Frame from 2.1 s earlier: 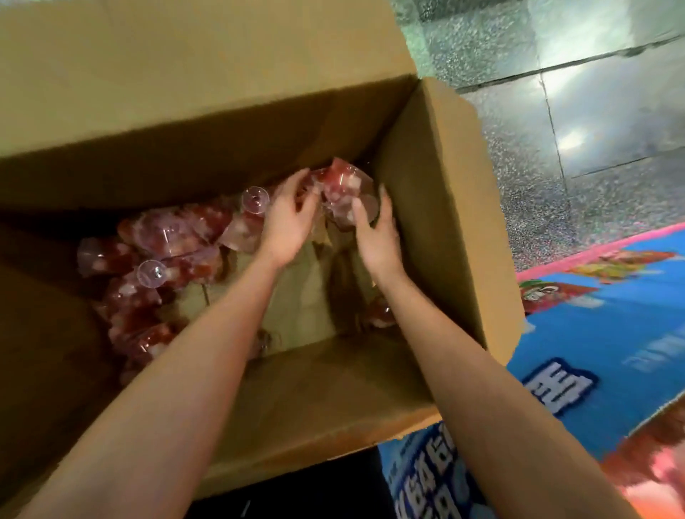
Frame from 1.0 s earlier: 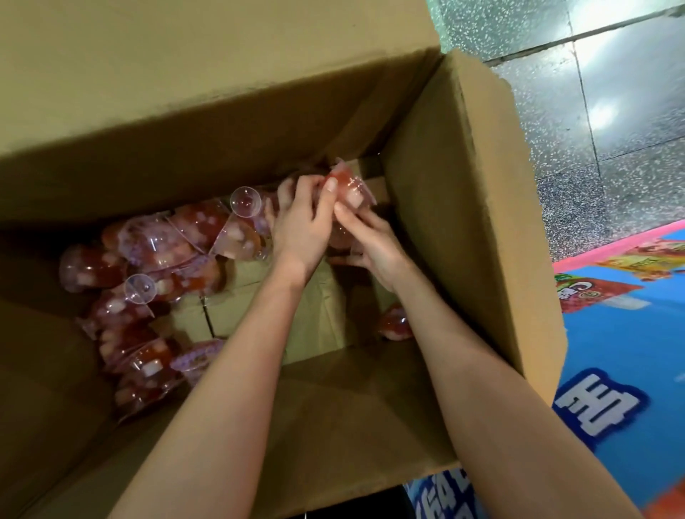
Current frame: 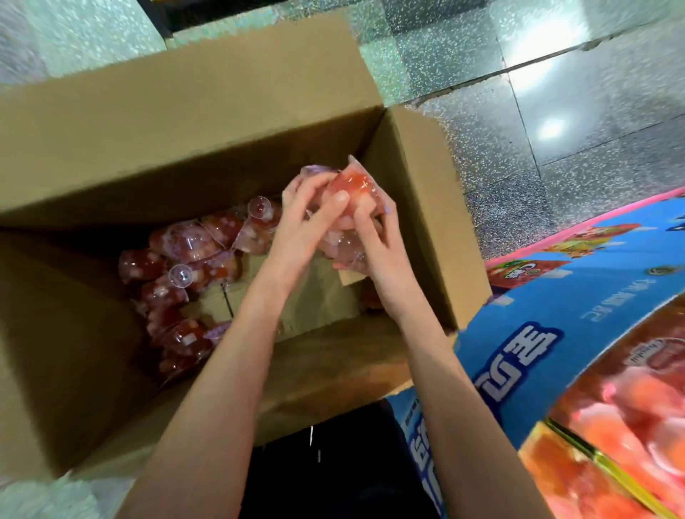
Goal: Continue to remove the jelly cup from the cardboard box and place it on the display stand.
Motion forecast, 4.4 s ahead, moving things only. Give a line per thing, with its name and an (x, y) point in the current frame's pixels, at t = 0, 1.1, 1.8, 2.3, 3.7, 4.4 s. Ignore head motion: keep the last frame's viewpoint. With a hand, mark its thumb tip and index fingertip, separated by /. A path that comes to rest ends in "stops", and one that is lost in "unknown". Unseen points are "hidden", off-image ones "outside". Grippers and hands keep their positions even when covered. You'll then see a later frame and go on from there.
red jelly cups with purple lids: (345, 190) outside outside outside outside outside
red jelly cup with purple lid: (346, 246) outside outside outside hidden hidden
right hand: (355, 213)/(362, 187) outside outside outside outside outside

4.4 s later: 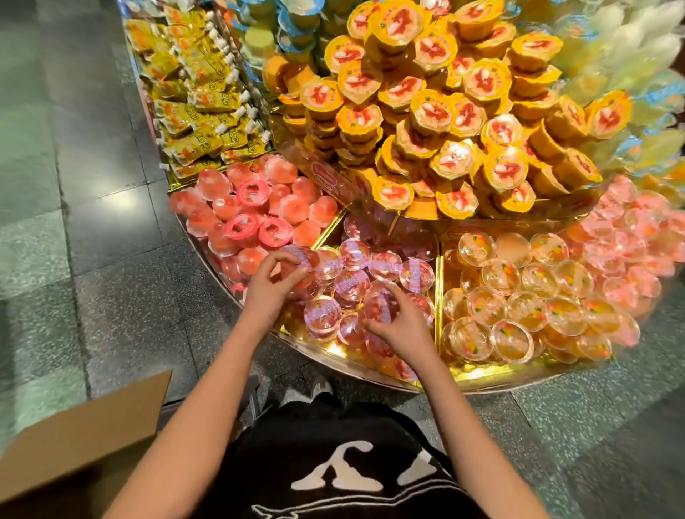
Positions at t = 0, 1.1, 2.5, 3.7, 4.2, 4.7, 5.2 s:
red jelly cups with purple lids: (294, 264) (322, 285) (330, 265) (330, 265) hidden hidden hidden
left hand: (306, 274)/(300, 264) (340, 302)/(322, 262) (399, 354)/(396, 313) (352, 305)/(341, 272) (275, 461)/(237, 437) outside outside
right hand: (358, 323)/(379, 284) (379, 312)/(393, 290) (444, 340)/(442, 327) (412, 328)/(424, 295) (328, 446)/(322, 400) outside outside

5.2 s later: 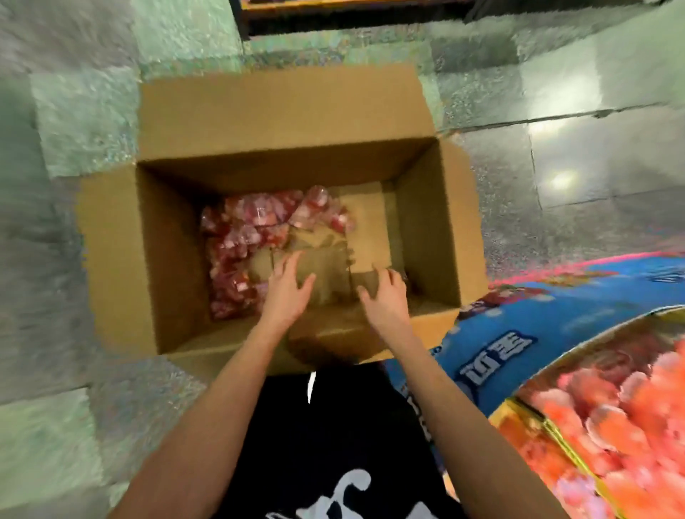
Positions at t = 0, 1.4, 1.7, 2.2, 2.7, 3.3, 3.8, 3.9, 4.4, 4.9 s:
pale pink jelly cup: (303, 216) (303, 216) (302, 215) (300, 212) (305, 210) (305, 205) (300, 203) (303, 198) (349, 236) (526, 445)
red jelly cup with purple lid: hidden (332, 224) (332, 224) (323, 210) (336, 211) (335, 215) (335, 221) (343, 221) (388, 287) (524, 495)
red jelly cup with purple lid: hidden (353, 226) (354, 224) (341, 234) (354, 242) (357, 242) (358, 251) (364, 256) (390, 338) (485, 514)
left hand: (313, 274)/(300, 250) (319, 230)/(296, 218) (300, 213)/(293, 219) (302, 213)/(284, 214) (306, 207)/(287, 203) (323, 208)/(294, 198) (320, 203)/(278, 191) (332, 199)/(282, 184) (395, 275)/(347, 201) (549, 500)/(546, 377)
right hand: (361, 287)/(379, 268) (338, 231)/(357, 204) (337, 216)/(354, 196) (333, 217)/(333, 210) (344, 226)/(368, 213) (343, 218)/(347, 207) (351, 227)/(347, 211) (360, 228)/(355, 211) (410, 305)/(408, 279) (505, 510)/(528, 485)

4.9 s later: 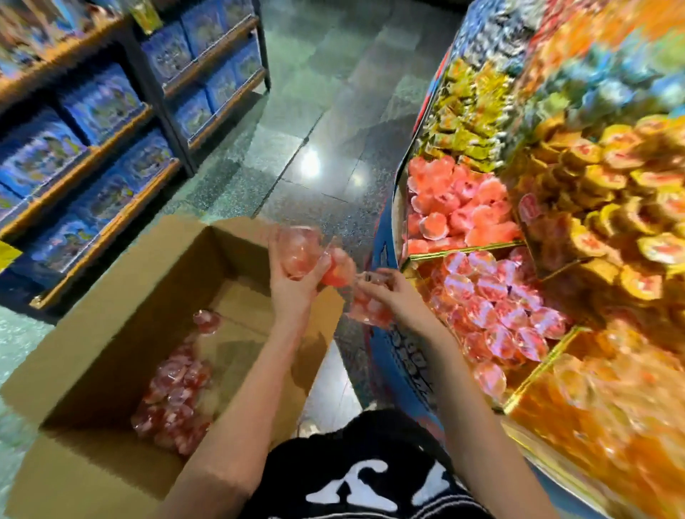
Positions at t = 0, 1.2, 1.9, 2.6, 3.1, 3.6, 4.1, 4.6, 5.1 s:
pale pink jelly cup: (299, 249) (563, 246) (585, 230) (559, 243) (536, 241) (528, 239) (525, 244) (559, 252) (572, 266)
red jelly cup with purple lid: (337, 268) (585, 277) (602, 264) (574, 277) (548, 272) (539, 269) (534, 276) (560, 287) (559, 301)
red jelly cup with purple lid: (370, 302) (618, 311) (619, 304) (578, 367) (516, 366) (505, 370) (507, 371) (512, 378) (512, 378)
left hand: (334, 256)/(284, 227) (587, 264)/(557, 214) (607, 249)/(585, 202) (579, 264)/(560, 219) (553, 260)/(537, 218) (550, 260)/(530, 217) (544, 267)/(527, 226) (571, 280)/(566, 238) (585, 262)/(579, 249)
right hand: (358, 286)/(373, 273) (597, 310)/(628, 302) (576, 294)/(638, 301) (557, 356)/(602, 360) (505, 362)/(535, 357) (497, 367)/(521, 367) (494, 365)/(532, 363) (556, 283)/(585, 274) (538, 302)/(566, 309)

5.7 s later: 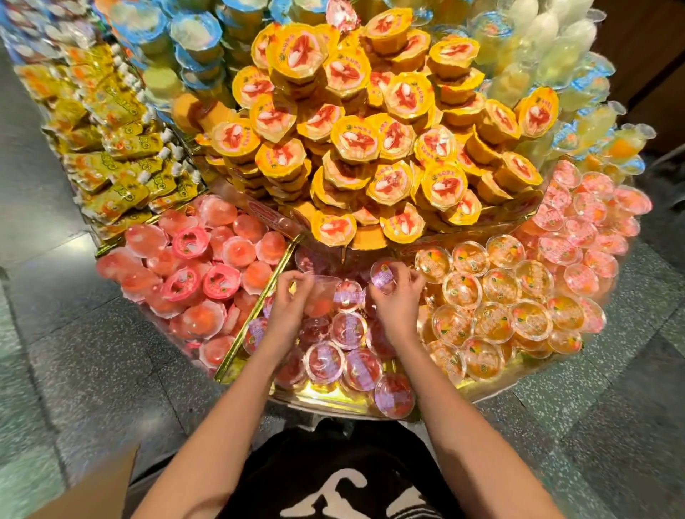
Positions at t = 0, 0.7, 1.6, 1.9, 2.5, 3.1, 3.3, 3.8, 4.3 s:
pale pink jelly cup: (318, 295) (328, 277) (345, 279) stops
left hand: (317, 278)/(309, 277) (349, 286)/(316, 259) (362, 290)/(329, 273) (362, 291)/(331, 275) (343, 294)/(305, 270) outside outside outside outside
right hand: (373, 290)/(386, 268) (371, 283)/(390, 259) (402, 298)/(413, 274) (401, 298)/(413, 274) (390, 310)/(398, 280) (276, 504)/(259, 452) outside outside outside

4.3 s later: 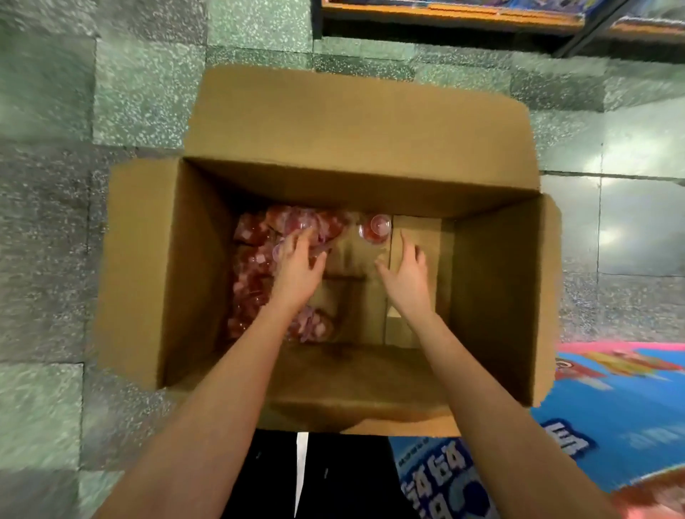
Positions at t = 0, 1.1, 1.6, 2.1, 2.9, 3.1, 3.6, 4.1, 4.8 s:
red jelly cups with purple lids: (324, 227) (342, 233) (375, 226) (465, 296) outside outside outside outside outside
red jelly cup with purple lid: (376, 228) (368, 239) (412, 232) (527, 339) outside outside outside outside outside
left hand: (322, 251)/(311, 226) (340, 224)/(341, 222) (375, 216)/(374, 208) (497, 298)/(488, 273) outside outside outside outside outside
right hand: (376, 261)/(403, 229) (377, 210)/(381, 214) (430, 200)/(416, 205) (654, 329)/(583, 299) unknown

